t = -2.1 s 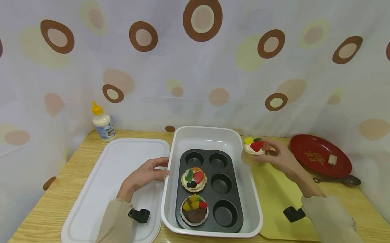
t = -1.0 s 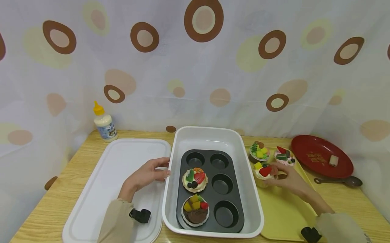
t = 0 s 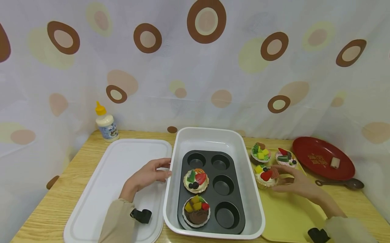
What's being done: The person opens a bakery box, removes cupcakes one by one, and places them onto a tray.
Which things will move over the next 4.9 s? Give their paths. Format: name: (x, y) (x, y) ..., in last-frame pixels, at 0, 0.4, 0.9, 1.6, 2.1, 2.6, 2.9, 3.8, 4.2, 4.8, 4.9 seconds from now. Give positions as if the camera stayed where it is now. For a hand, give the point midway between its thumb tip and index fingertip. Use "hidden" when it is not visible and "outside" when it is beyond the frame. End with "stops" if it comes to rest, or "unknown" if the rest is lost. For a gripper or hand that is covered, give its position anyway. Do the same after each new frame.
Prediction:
right hand: (274, 173) (281, 164) (256, 154) (214, 155) (200, 161) (202, 168) (201, 172) (200, 179) stops

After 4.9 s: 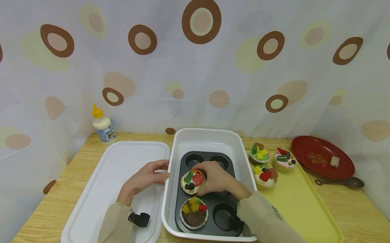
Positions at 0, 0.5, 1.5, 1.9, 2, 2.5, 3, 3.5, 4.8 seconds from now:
cream cupcake with blueberries and green leaf: (193, 182) (193, 182) (193, 174) (194, 168) (194, 166) (199, 162) (228, 162) (269, 165) (298, 182)
right hand: (198, 180) (198, 180) (197, 172) (197, 166) (197, 165) (203, 160) (232, 159) (271, 161) (300, 178)

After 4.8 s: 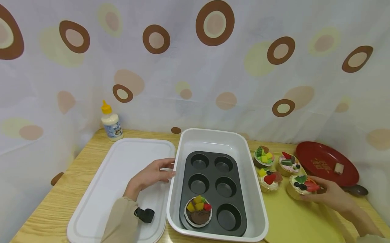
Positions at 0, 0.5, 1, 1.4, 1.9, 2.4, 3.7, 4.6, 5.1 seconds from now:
right hand: (303, 183) (299, 183) (301, 181) (304, 169) (263, 158) (219, 166) (201, 199) (202, 209) (202, 210)

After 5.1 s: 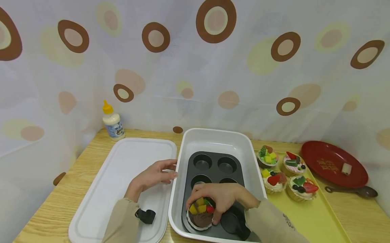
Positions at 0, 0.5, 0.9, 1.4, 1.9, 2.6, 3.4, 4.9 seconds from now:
chocolate cupcake with yellow fruit: (200, 213) (201, 213) (201, 213) (198, 210) (196, 189) (217, 170) (261, 177) hidden
right hand: (203, 211) (204, 211) (203, 212) (200, 208) (197, 186) (219, 165) (263, 170) unknown

